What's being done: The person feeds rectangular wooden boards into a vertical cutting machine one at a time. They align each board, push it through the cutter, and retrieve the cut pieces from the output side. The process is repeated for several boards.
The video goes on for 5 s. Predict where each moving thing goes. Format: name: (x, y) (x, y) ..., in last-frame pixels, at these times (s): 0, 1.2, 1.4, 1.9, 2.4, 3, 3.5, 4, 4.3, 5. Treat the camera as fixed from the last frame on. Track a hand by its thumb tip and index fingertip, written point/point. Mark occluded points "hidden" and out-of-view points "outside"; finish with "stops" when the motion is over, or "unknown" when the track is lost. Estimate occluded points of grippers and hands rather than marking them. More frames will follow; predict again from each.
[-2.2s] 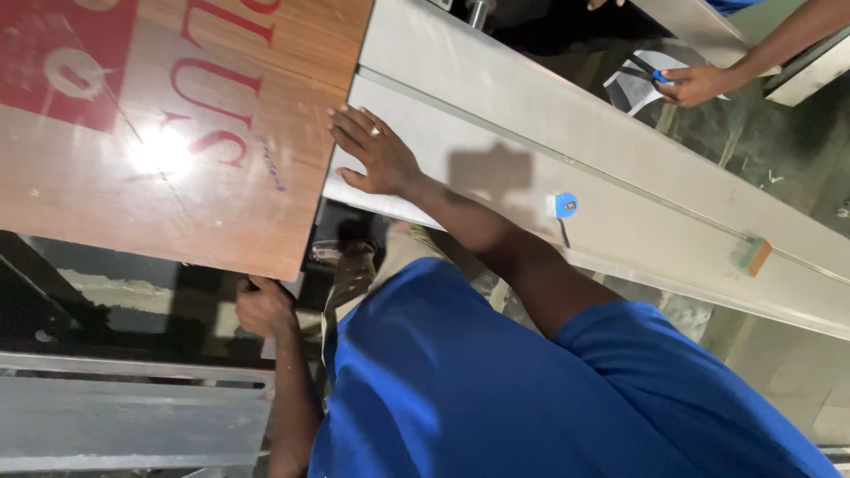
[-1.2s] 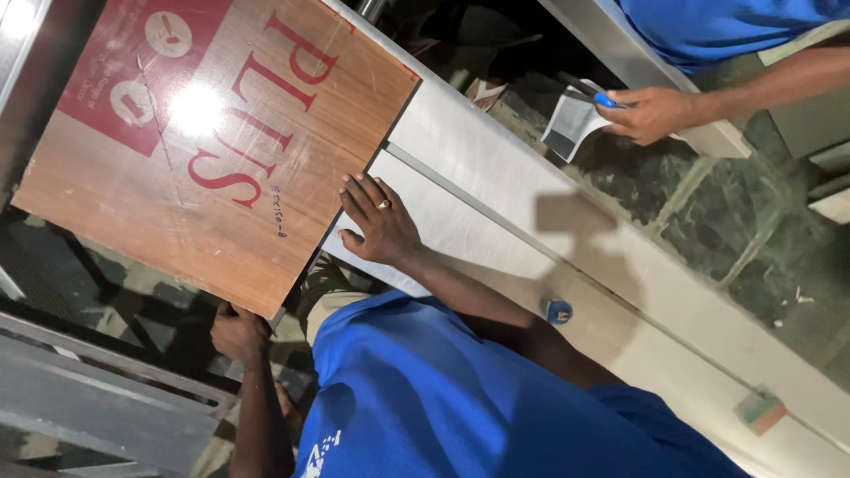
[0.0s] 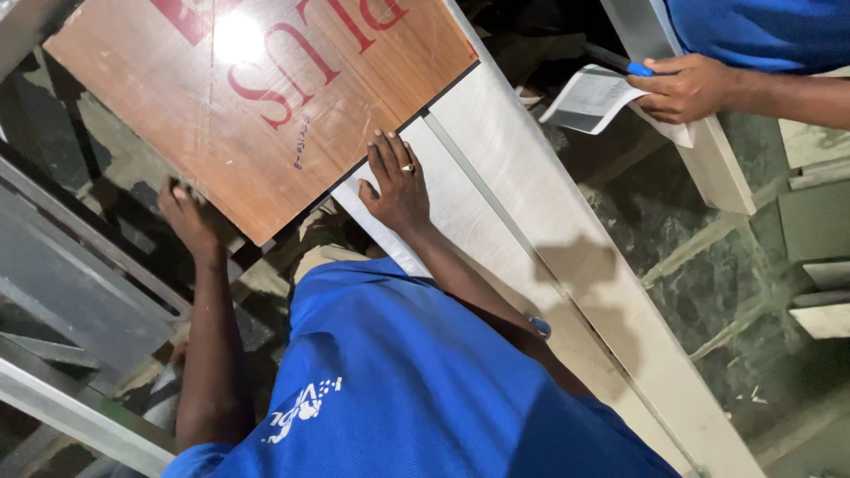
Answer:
wood-grain laminated board with red lettering: (272, 66) (293, 121) (296, 121) (297, 113) (270, 104) (276, 99) (273, 101) (276, 105) (278, 113) (325, 140)
left hand: (182, 189)/(176, 175) (208, 203)/(180, 192) (202, 203)/(200, 206) (200, 200)/(204, 208) (234, 242)/(230, 242) (252, 232)/(248, 243) (250, 236)/(248, 245) (250, 234)/(248, 242) (248, 236)/(246, 245) (257, 246)/(259, 256)

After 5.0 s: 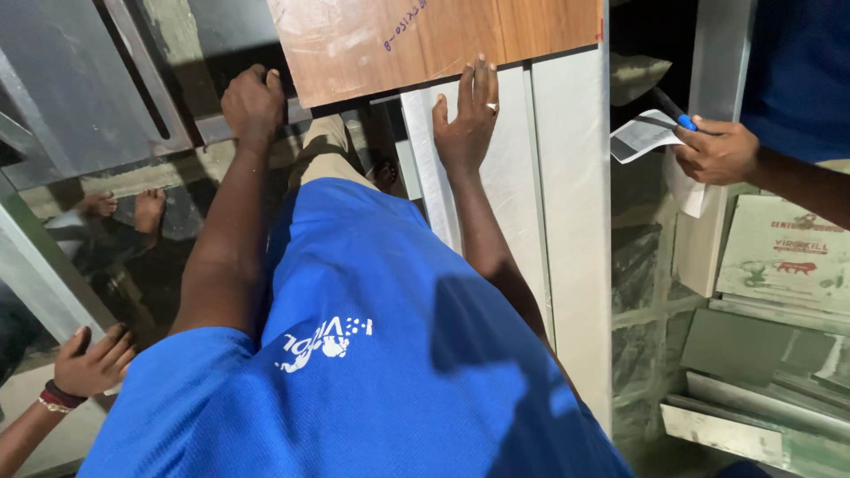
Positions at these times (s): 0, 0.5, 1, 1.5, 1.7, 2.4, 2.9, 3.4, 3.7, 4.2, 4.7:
wood-grain laminated board with red lettering: (436, 27) (443, 48) (443, 50) (441, 33) (460, 7) outside outside outside outside outside outside
metal sliding saw table with side frame: (531, 153) (531, 153) (531, 153) (531, 153) (531, 153) (531, 153) (531, 153) (572, 71) (568, 70) outside outside
left hand: (274, 70)/(266, 81) (276, 68)/(268, 78) (287, 57)/(277, 47) (287, 41)/outside (314, 34)/outside outside outside outside (320, 20)/(300, 62) outside outside
right hand: (445, 98)/(470, 63) (448, 99)/(473, 64) (450, 101)/(474, 65) (451, 102)/(474, 65) (455, 97)/(480, 63) outside outside outside outside outside outside

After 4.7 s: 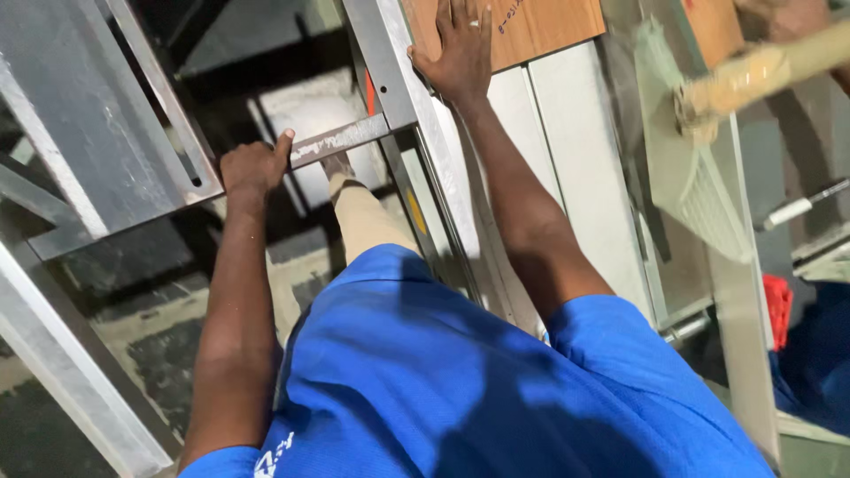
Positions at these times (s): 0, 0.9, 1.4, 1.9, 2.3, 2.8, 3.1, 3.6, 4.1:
wood-grain laminated board with red lettering: (511, 24) (477, 2) (490, 80) (452, 157) (461, 187) (495, 184) (553, 191) (591, 189) (597, 171)
metal sliding saw table with side frame: (534, 119) (535, 116) (541, 177) (527, 280) (525, 308) (525, 325) (525, 325) (527, 295) (538, 271)
left hand: (288, 131)/(268, 162) (280, 123)/(262, 145) (292, 171)/(270, 186) (333, 285)/(310, 260) (330, 281)/(304, 278) (342, 295)/(319, 300) (343, 299)/(322, 299) (346, 292)/(326, 293) (362, 279)/(343, 276)
right hand: (409, 49)/outside (392, 66)/(409, 8) (405, 122)/(426, 67) (389, 233)/(411, 188) (388, 255)/(412, 213) (416, 254)/(437, 230) (474, 240)/(497, 218) (512, 230)/(519, 210) (523, 203)/(527, 183)

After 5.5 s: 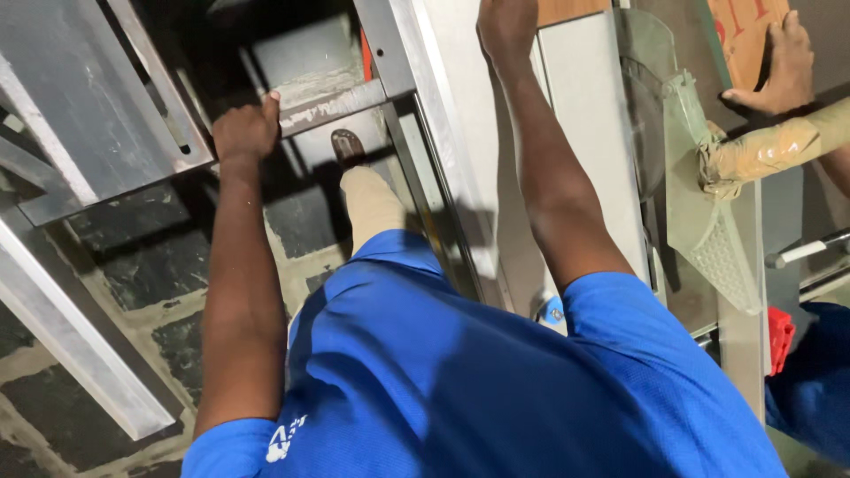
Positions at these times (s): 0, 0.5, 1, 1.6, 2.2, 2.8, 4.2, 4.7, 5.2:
wood-grain laminated board with red lettering: (564, 9) (562, 34) (529, 53) (495, 94) (636, 150) (805, 186) (839, 79) outside outside
metal sliding saw table with side frame: (547, 86) (556, 106) (557, 141) (520, 237) (548, 260) (560, 259) (559, 219) (558, 206) (555, 139)
left hand: (273, 97)/(260, 127) (280, 93)/(266, 126) (289, 99)/(275, 129) (434, 133)/(425, 89) (460, 161)/(449, 114) (604, 159)/(593, 70) (630, 114)/(625, 33) (565, 73)/(572, 32) (329, 106)/(310, 124)
right hand: outside (498, 30)/outside (515, 69)/(529, 40) (513, 186)/(540, 184) (523, 212)/(558, 214) (604, 176)/(638, 184) (517, 193)/(535, 165) (516, 160)/(545, 138) (508, 105)/(535, 85)

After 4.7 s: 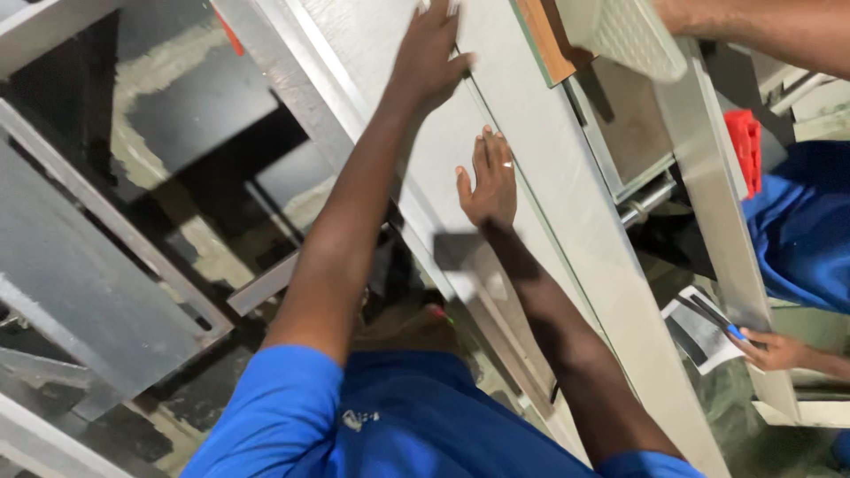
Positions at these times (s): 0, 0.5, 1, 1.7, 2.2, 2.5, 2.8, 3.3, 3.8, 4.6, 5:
metal sliding saw table with side frame: (525, 199) (491, 136) (492, 97) (505, 141) (511, 160) (512, 199) (523, 218) (541, 257) (555, 262) (591, 286) (591, 286)
left hand: (470, 64)/(457, 18) (259, 202)/(254, 221) (250, 192)/(252, 225) (237, 187)/(230, 211) (217, 181)/(209, 206) (234, 204)/(232, 233) (249, 205)/(239, 225) (266, 234)/(258, 244) (297, 256)/(282, 259) (309, 271)/(294, 274) (262, 284)/(259, 273)
right hand: (463, 170)/(481, 137) (428, 121)/(446, 89) outside (457, 118)/(476, 108) (476, 149)/(491, 141) (509, 239)/(531, 225) (509, 278)/(533, 267) (524, 321)/(551, 313) (535, 350)/(566, 346) (562, 339)/(584, 330) (586, 325)/(601, 311)

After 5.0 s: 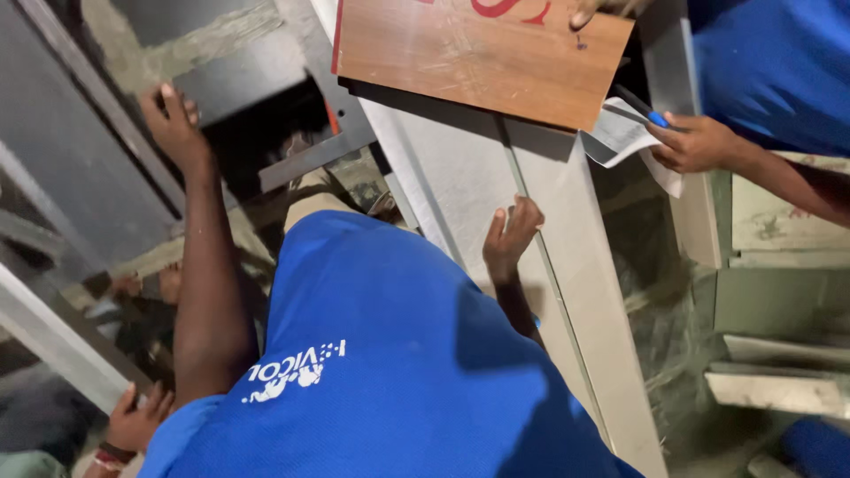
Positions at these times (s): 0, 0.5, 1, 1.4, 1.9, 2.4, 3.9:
stack of narrow wood-grain boards with red print: (478, 46) (478, 46) (432, 57) (429, 56) (380, 57) (379, 61) (406, 81)
left hand: (168, 92)/(173, 90) (268, 51)/(253, 44) (324, 29)/(303, 38) (316, 17)/(308, 41) (296, 128)/(281, 113) (301, 125)/(263, 92) (318, 104)/(305, 105)
right hand: (502, 214)/(517, 199) (516, 158)/(551, 143) (506, 118)/(532, 95) (499, 101)/(528, 78) (472, 91)/(494, 59) (478, 66)/(484, 59) (488, 54)/(510, 45)

